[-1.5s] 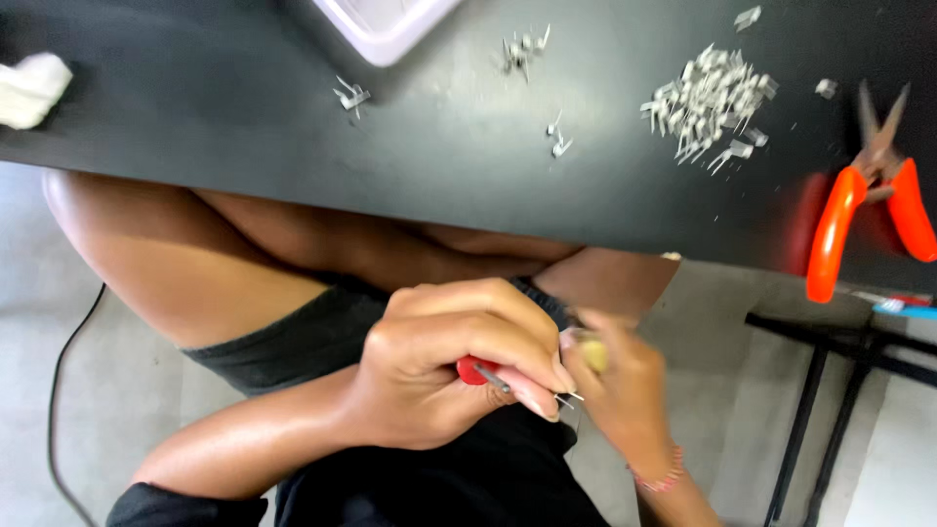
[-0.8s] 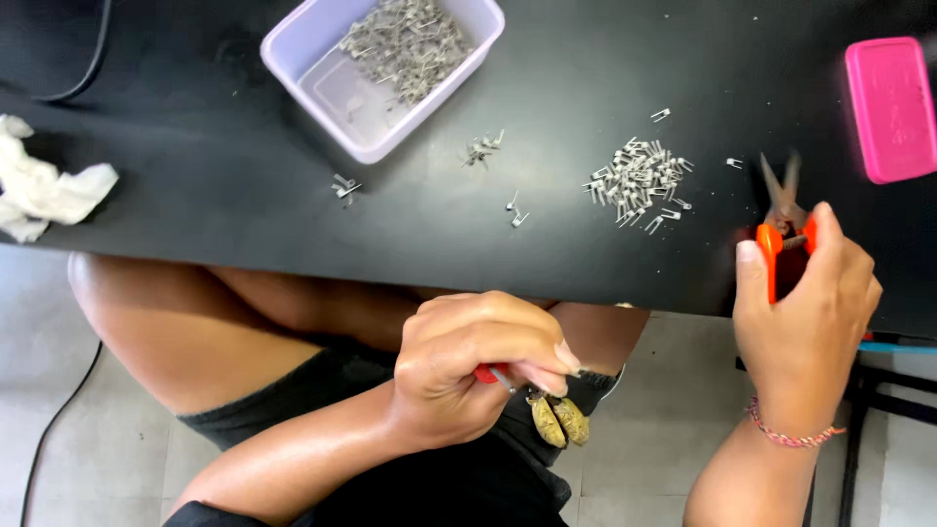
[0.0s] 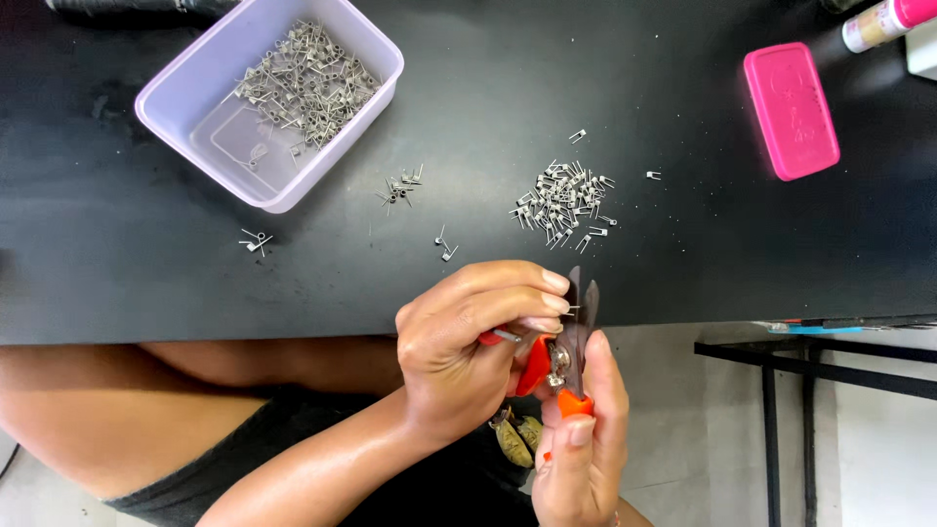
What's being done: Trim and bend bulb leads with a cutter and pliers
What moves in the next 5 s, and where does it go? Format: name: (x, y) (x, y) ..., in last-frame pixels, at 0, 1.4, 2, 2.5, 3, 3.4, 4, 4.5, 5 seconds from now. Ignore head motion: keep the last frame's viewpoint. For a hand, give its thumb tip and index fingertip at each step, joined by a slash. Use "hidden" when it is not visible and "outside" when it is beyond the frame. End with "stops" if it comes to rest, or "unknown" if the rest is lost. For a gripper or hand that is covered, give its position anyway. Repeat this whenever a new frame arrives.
orange-handled cutters: (568, 363) (577, 351) (685, 239) (686, 277) stops
red and black screwdriver: (492, 337) (499, 312) (439, 311) (375, 436) (429, 429) (437, 427) (438, 426) (439, 433) (436, 443)
small metal coil with two leads: (568, 312) (570, 291) (493, 294) (441, 296) (441, 296) (441, 296) (438, 289) hidden hidden
small metal coil with two leads: (448, 255) (448, 255) (448, 255) (448, 255) (448, 255) (448, 255) (448, 255) (446, 262) (437, 290)
left hand: (511, 305)/(553, 312) (508, 287)/(552, 294) (396, 308)/(435, 299) (420, 417)/(440, 395) (437, 429)/(464, 412) (438, 430)/(462, 409) (438, 428)/(461, 411) (438, 438)/(471, 416) (433, 447)/(470, 424)
right hand: (579, 423)/(598, 344) (598, 395)/(612, 316) (676, 259)/(717, 201) (468, 326)/(462, 294) (467, 347)/(452, 327) (460, 350)/(451, 325) (452, 333)/(438, 310) (438, 265)/(452, 251) (471, 292)/(463, 282)

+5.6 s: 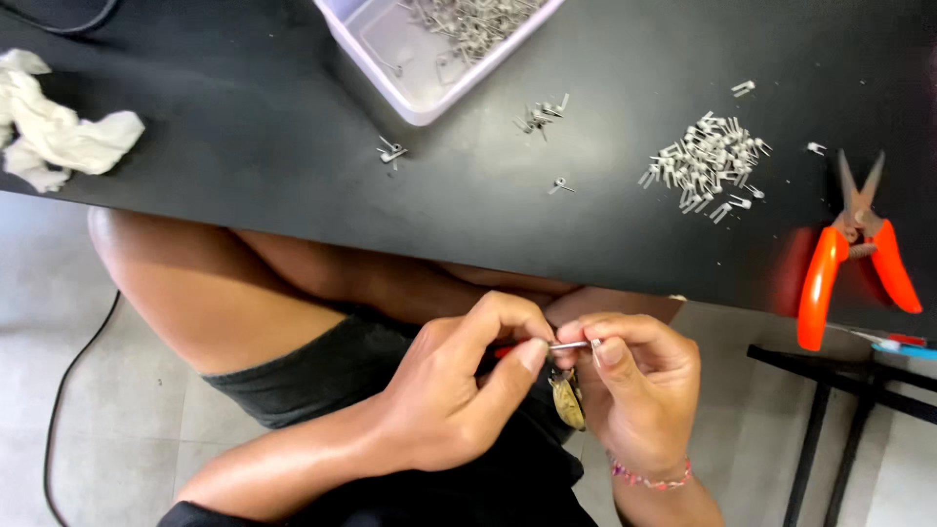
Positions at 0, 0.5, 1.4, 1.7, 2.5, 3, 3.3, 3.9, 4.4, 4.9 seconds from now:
yellow-handled pliers: (567, 398) (567, 398) (623, 417) (620, 406) (609, 420) (610, 415) (613, 410) (605, 398) (608, 398) (619, 411)
red and black screwdriver: (520, 350) (531, 377) (527, 343) (519, 339) (585, 325) (583, 341) (583, 338) (579, 320) (586, 325) (587, 319)
small metal coil with two leads: (594, 347) (591, 382) (589, 333) (583, 324) (572, 327) (583, 347) (585, 344) (576, 326) (585, 332) (586, 325)
left hand: (536, 345)/(545, 334) (576, 381)/(567, 360) (576, 333)/(578, 334) (567, 329)/(571, 329) (544, 330)/(572, 314) (559, 353)/(579, 344) (560, 354)/(583, 340) (549, 330)/(574, 327) (559, 337)/(582, 332) (577, 331)/(582, 308)
right hand: (603, 349)/(589, 337) (612, 382)/(586, 365) (639, 424)/(644, 393) (631, 402)/(648, 394) (602, 419)/(630, 417) (627, 418)/(646, 409) (630, 418)/(643, 406) (611, 412)/(631, 398) (621, 413)/(638, 399) (612, 418)/(645, 417)

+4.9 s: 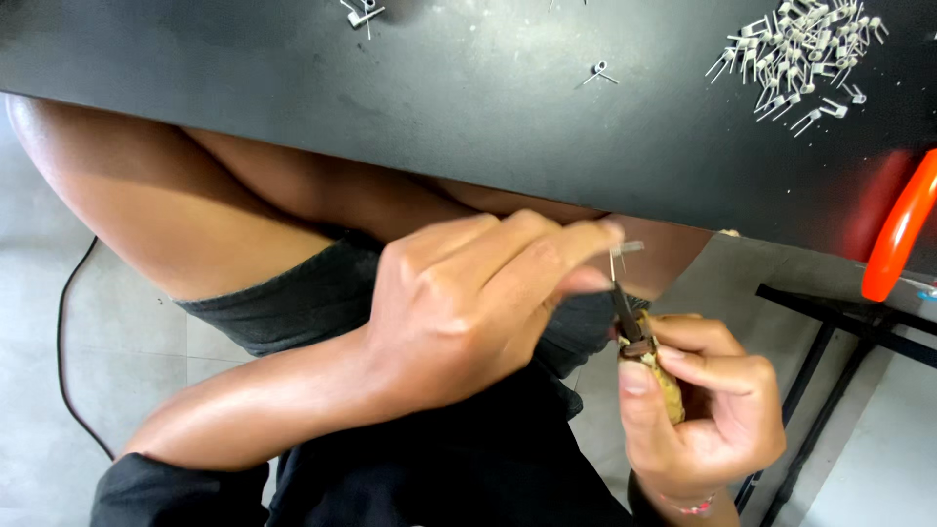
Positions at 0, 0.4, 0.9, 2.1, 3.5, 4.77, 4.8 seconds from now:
yellow-handled pliers: (641, 359) (640, 362) (645, 360) (646, 362) (654, 344) stops
red and black screwdriver: (624, 247) (626, 249) (527, 256) (545, 290) (639, 274) (623, 264) (620, 263)
small metal coil with two leads: (615, 256) (613, 257) (599, 255) (609, 286) (622, 274) (612, 267) (613, 266)
left hand: (608, 264)/(617, 233) (604, 267)/(612, 227) (584, 253)/(600, 230) (602, 324)/(617, 261) (618, 298)/(615, 270) (591, 262)/(622, 264) (584, 256)/(624, 270)
right hand: (633, 367)/(672, 366) (630, 374)/(669, 370) (630, 369)/(669, 374) (639, 376)/(674, 365) (646, 361)/(680, 354) (641, 353)/(674, 346) (641, 351)/(674, 343)

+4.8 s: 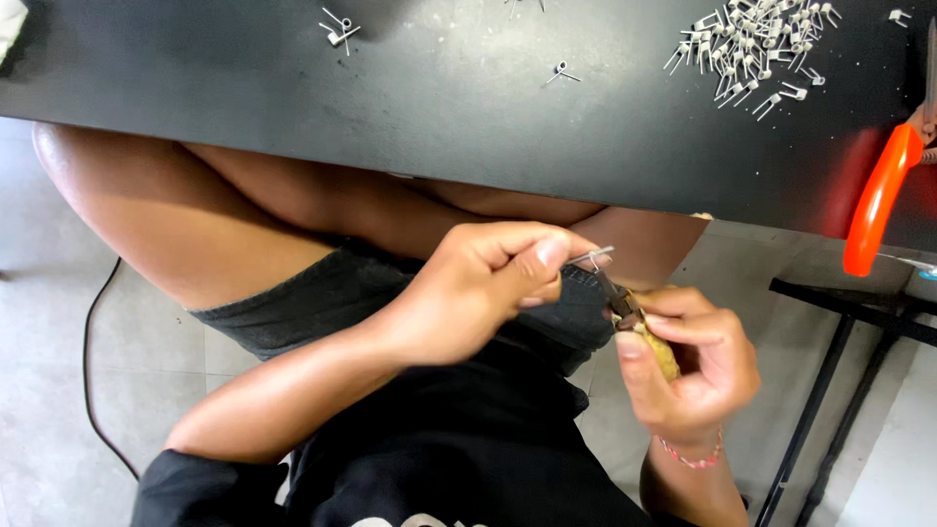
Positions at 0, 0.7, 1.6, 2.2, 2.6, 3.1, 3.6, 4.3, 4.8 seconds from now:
yellow-handled pliers: (637, 328) (629, 332) (639, 352) (641, 361) (650, 395) (607, 387) (640, 382) (630, 349) (608, 377)
red and black screwdriver: (594, 253) (532, 262) (532, 269) (523, 294) (612, 393) (599, 379) (575, 377) (570, 387) (485, 309)
small metal coil with two leads: (591, 258) (592, 257) (601, 272) (589, 287) (604, 391) (595, 369) (560, 372) (546, 392) (579, 339)
left hand: (557, 247)/(601, 260) (574, 262)/(586, 239) (588, 267)/(583, 264) (578, 307)/(576, 286) (589, 380)/(588, 364) (584, 347)/(572, 354) (561, 355)/(569, 360) (546, 366)/(558, 356) (551, 330)/(542, 329)
right hand: (625, 338)/(658, 330) (619, 341)/(652, 337) (629, 358)/(664, 355) (646, 377)/(668, 362) (659, 418)/(680, 394) (605, 419)/(629, 400) (630, 404)/(673, 392) (645, 358)/(660, 344) (624, 397)/(642, 373)

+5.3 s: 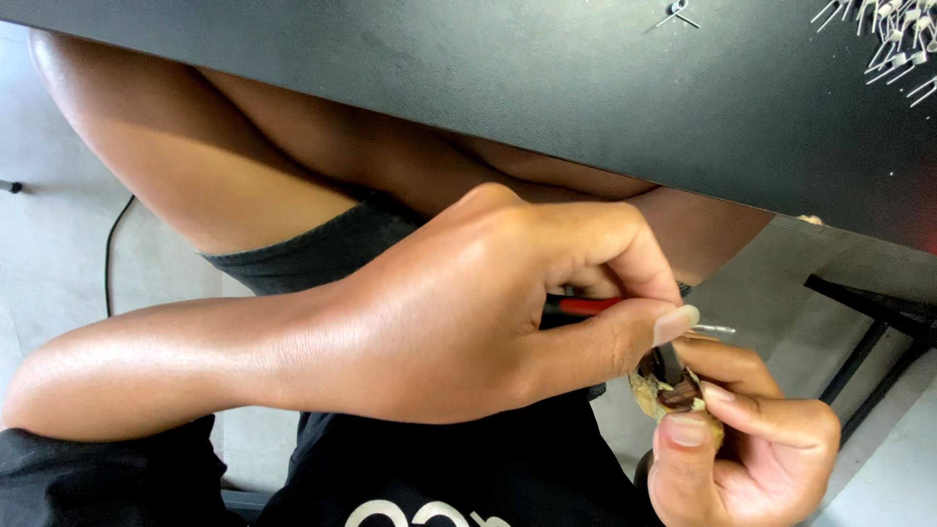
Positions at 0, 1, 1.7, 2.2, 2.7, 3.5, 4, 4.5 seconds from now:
yellow-handled pliers: (675, 392) (673, 384) (733, 363) outside (717, 520) (754, 525) (765, 472) (742, 441)
red and black screwdriver: (583, 307) (596, 300) (557, 356) (654, 452) (641, 427) (645, 402) (630, 377) (637, 391)
small metal coil with two leads: (685, 329) (696, 315) hidden hidden hidden hidden (684, 432) hidden
left hand: (681, 321)/(656, 328) (685, 306)/(661, 319) (615, 413)/(686, 369) outside/(687, 493) outside/(746, 507) (690, 499)/(706, 492) (672, 483)/(731, 447) (707, 465)/(712, 439)
right hand: (685, 422)/(729, 403) (697, 414)/(731, 398) (778, 408)/(799, 387) outside (665, 481)/outside (677, 482)/(754, 513) (686, 454)/(763, 448) (627, 441)/(736, 429)

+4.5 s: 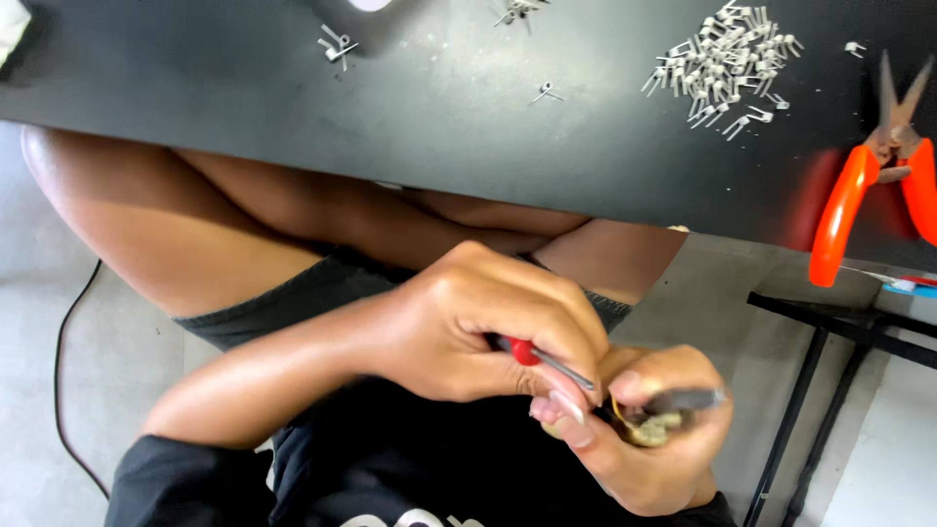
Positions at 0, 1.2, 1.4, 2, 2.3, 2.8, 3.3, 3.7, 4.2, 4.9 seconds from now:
orange-handled cutters: (887, 164) (923, 151) outside (685, 253) (683, 262) (690, 254) (900, 115) (823, 161) stops
yellow-handled pliers: (656, 417) (574, 336) stops
red and black screwdriver: (524, 351) (523, 262) (586, 215) (603, 185) (600, 193) (604, 187) (529, 151) (430, 167) hidden hidden
small metal coil with two leads: hidden (614, 246) (684, 213) (707, 195) (714, 200) (715, 198) (599, 169) (530, 152) stops
left hand: (562, 386)/(590, 387) (616, 251)/(609, 242) (681, 189)/(670, 194) (698, 158)/(691, 178) (695, 168)/(692, 178) (695, 163)/(689, 173) (480, 130)/(497, 152) (449, 143)/(483, 75) (464, 283)/(459, 284) (404, 268)/(400, 267)
right hand: (554, 423)/(632, 396) (841, 177)/outside (892, 283)/outside (674, 324)/(720, 252) (676, 328)/(722, 262) (693, 317)/(736, 243) (891, 136)/outside (582, 222)/(572, 199) (566, 217)/(552, 205) (571, 157)/(558, 136)

